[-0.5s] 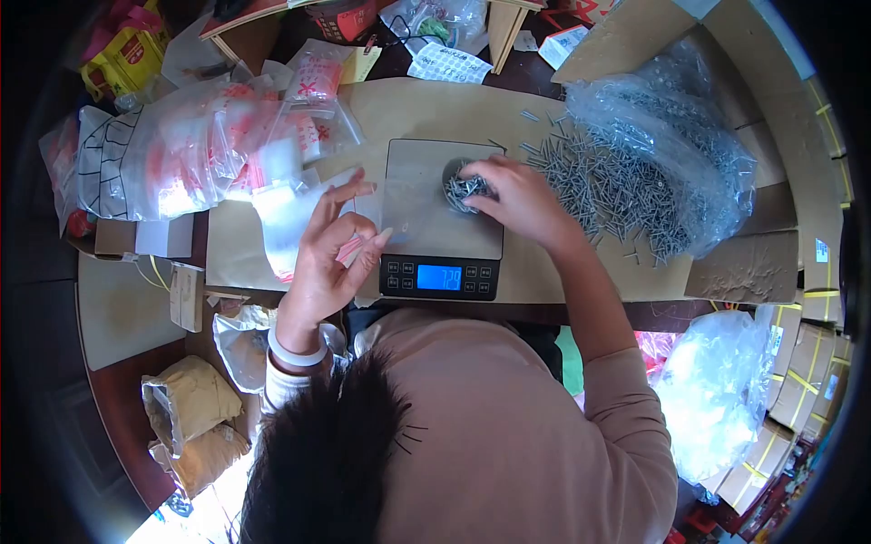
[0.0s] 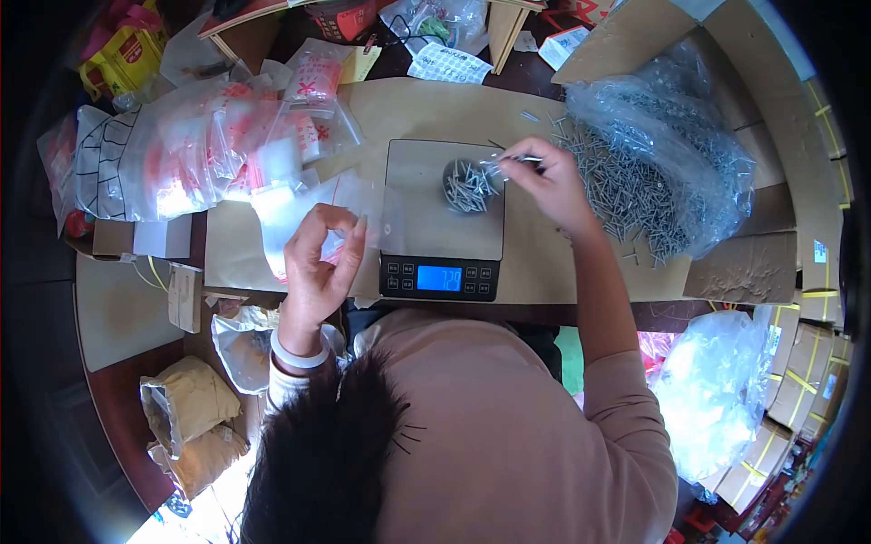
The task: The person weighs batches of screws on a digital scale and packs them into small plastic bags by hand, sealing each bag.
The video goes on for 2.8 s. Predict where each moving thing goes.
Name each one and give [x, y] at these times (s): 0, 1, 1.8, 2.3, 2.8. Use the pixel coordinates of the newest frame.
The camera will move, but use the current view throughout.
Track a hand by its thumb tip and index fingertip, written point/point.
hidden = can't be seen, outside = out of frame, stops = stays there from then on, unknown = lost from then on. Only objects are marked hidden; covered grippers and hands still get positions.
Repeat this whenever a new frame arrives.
small clear plastic bag: [377, 224] [368, 232] [369, 240] [390, 216] [449, 215]
pinch of screws: [501, 163] [495, 185] hidden hidden hidden
left hand: [359, 229]/[350, 230] [352, 226]/[344, 223] [358, 232]/[351, 230] [391, 238]/[388, 230] [445, 232]/[451, 224]
right hand: [500, 165]/[501, 161] [494, 189]/[500, 176] [531, 165]/[536, 156] [468, 231]/[477, 157] [487, 221]/[458, 176]

